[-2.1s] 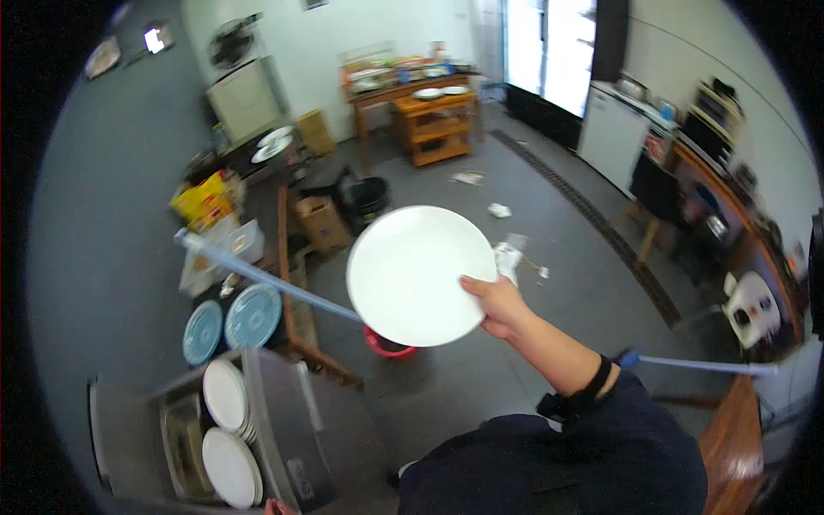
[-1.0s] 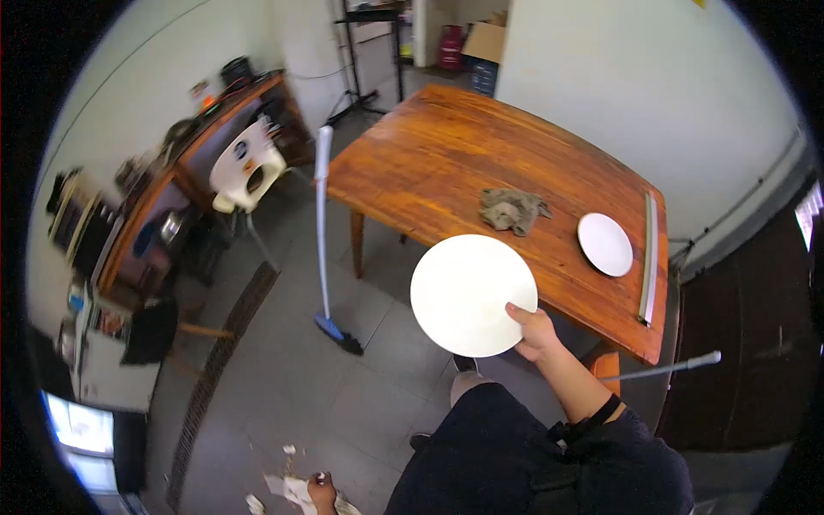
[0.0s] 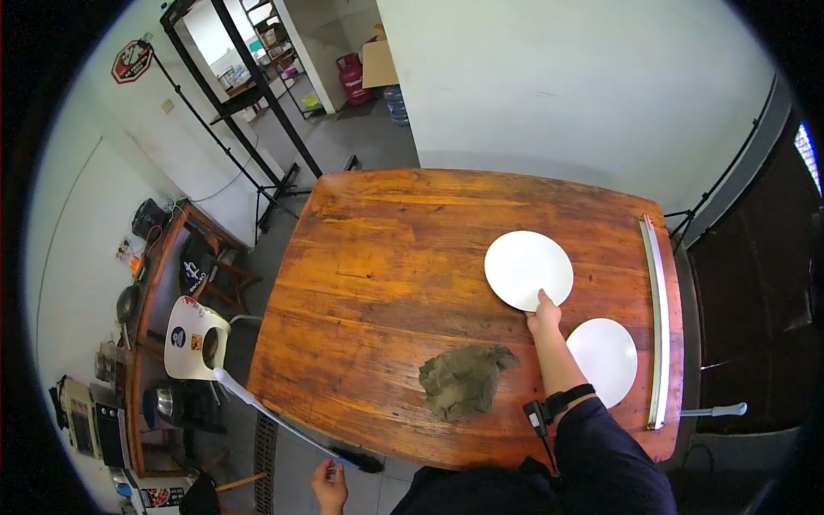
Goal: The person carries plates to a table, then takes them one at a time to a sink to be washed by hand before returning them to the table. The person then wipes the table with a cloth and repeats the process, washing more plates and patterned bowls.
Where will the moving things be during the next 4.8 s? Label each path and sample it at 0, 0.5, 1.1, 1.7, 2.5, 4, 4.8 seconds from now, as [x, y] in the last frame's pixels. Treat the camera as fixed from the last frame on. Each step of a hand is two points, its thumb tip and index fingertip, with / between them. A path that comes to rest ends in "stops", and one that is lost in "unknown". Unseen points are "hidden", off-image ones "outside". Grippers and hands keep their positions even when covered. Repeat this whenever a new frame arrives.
crumpled gray-green cloth: [463, 381] [463, 381] [463, 381] [450, 401] [508, 470] hidden hidden
left hand: [340, 468]/[330, 461] [343, 461]/[334, 454] [339, 437]/[330, 427] [417, 428]/[425, 396] outside/[549, 507] unknown
right hand: [541, 289]/[544, 286] [543, 285]/[546, 283] [536, 295]/[537, 297] [444, 423]/[439, 401] outside unknown

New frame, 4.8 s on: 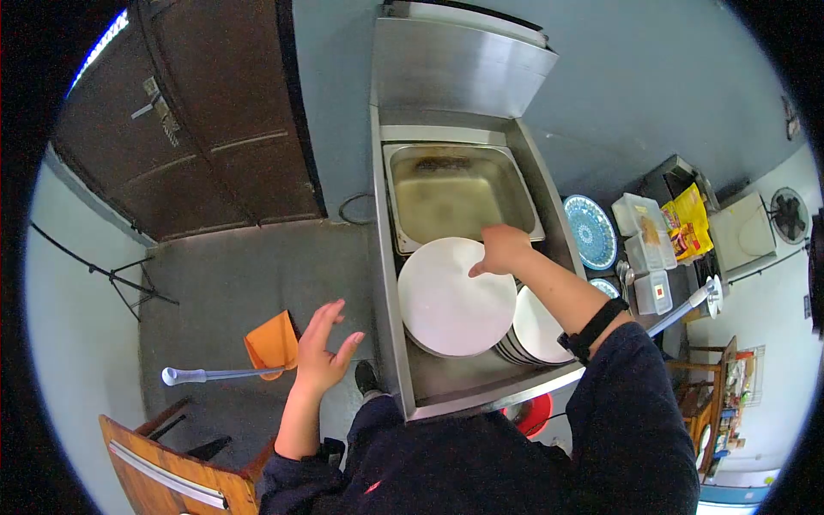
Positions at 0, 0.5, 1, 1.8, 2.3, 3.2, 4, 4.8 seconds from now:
large white round plate: [456, 296] [456, 295] [465, 283] [487, 185] [442, 206] [453, 198] [456, 191] [466, 202]
left hand: [359, 335]/[341, 302] [327, 360]/[304, 331] [325, 363]/[303, 336] [403, 245]/[400, 215] [422, 222]/[422, 202] [423, 218]/[427, 197] [430, 192]/[435, 187] [434, 199]/[434, 200]
right hand: [475, 274]/[491, 244] [477, 277]/[489, 253] [491, 264]/[484, 249] [513, 176]/[518, 169] [467, 195]/[470, 194] [472, 192]/[482, 192] [477, 193]/[472, 190] [476, 198]/[474, 198]

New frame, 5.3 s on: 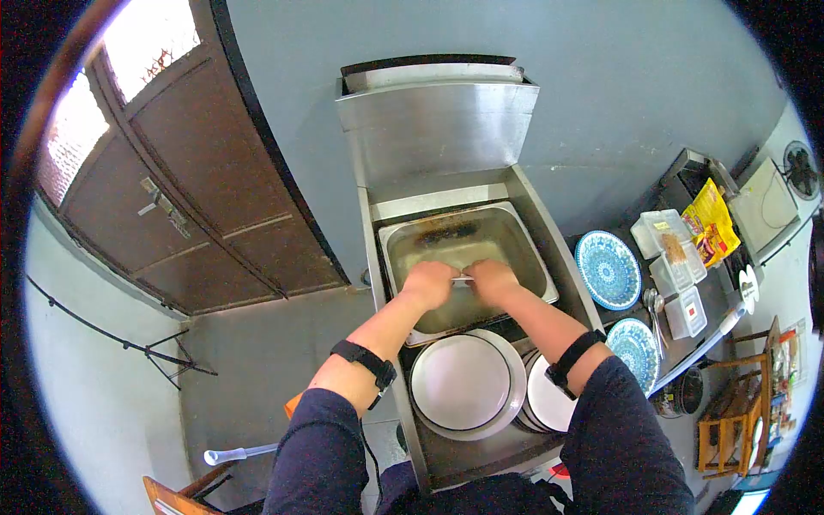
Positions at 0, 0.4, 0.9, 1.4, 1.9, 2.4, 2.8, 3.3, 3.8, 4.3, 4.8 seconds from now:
large white round plate: [461, 281] [455, 277] [448, 256] [448, 251] [458, 269] [523, 204] [613, 307] outside hidden hidden hidden
left hand: [449, 286]/[451, 282] [429, 287]/[425, 246] [315, 400]/[296, 374] [273, 419]/[256, 398] [274, 436]/[258, 415] [278, 487]/[256, 470] outside outside unknown
right hand: [476, 284]/[469, 278] [495, 279]/[484, 269] [511, 247]/[490, 227] [520, 248]/[493, 226] [514, 260]/[499, 242] [566, 204]/[581, 201] [656, 343]/[642, 315] outside outside unknown

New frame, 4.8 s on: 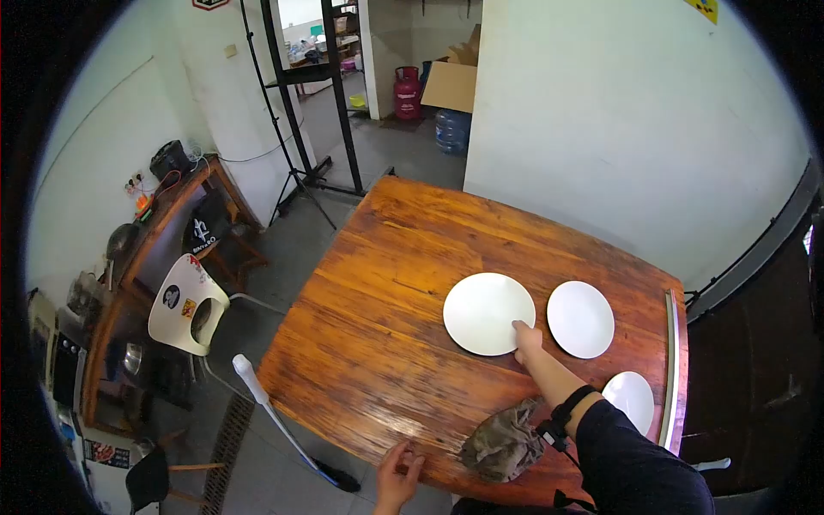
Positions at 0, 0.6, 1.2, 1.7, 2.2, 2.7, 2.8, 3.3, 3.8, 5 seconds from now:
large white round plate: [489, 314] [511, 320] [665, 464] hidden hidden hidden hidden hidden hidden hidden
left hand: [421, 461]/[407, 445] [446, 475]/[437, 459] outside/[636, 514] outside unknown
right hand: [514, 322]/[515, 323] [519, 331]/[512, 351] outside unknown

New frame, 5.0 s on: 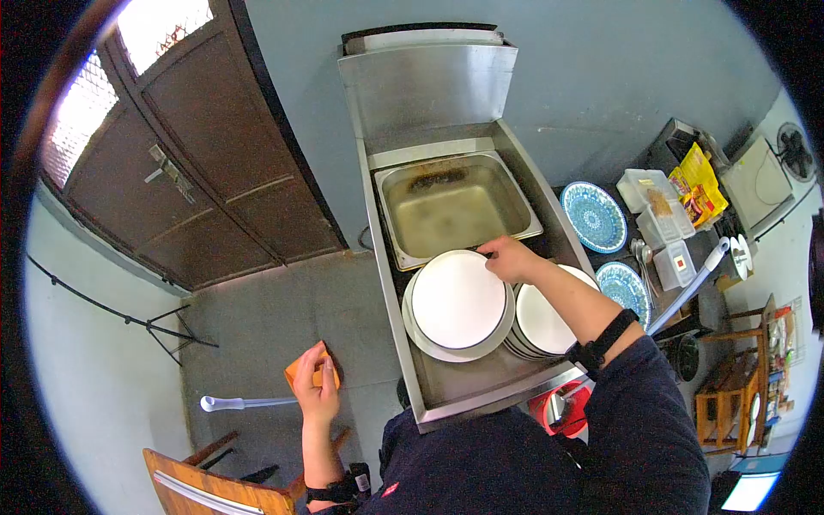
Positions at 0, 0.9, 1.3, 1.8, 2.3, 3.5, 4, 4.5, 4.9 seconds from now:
white plate with dark rim: [458, 299] [448, 211] [444, 221] [445, 221] [448, 218] [442, 212] [443, 212] [447, 212] [452, 194]
left hand: [327, 361]/[322, 348] [422, 243]/[419, 215] [438, 248]/[433, 236] [419, 233]/[421, 235] [424, 221]/[417, 219] [422, 213]/[421, 214] [427, 216]/[424, 215] [429, 219]/[421, 215] [423, 169]/[412, 152]
right hand: [491, 264]/[479, 256] [477, 196]/[471, 191] [471, 212]/[466, 205] [474, 214]/[472, 211] [469, 202]/[463, 199] [467, 217]/[461, 212] [457, 211]/[446, 207] [471, 215]/[464, 211] [484, 194]/[476, 189]

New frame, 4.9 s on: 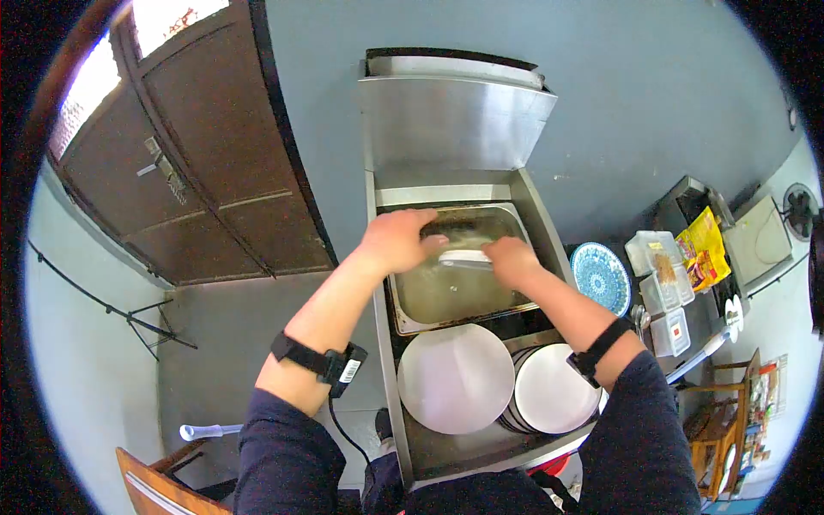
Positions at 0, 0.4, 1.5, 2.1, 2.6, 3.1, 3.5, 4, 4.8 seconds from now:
white plate with dark rim: [466, 259] [488, 232] [495, 236] [497, 173] [660, 201] [466, 458] outside hidden hidden
left hand: [442, 240]/[432, 214] [352, 307]/[337, 268] [314, 408]/[301, 376] [308, 395]/[300, 363] [305, 494]/[284, 461] outside unknown
right hand: [501, 263]/[492, 255] [534, 245]/[517, 229] [517, 239]/[524, 227] [537, 197]/[536, 183] [689, 240]/[683, 225] [514, 484]/[511, 444] outside unknown

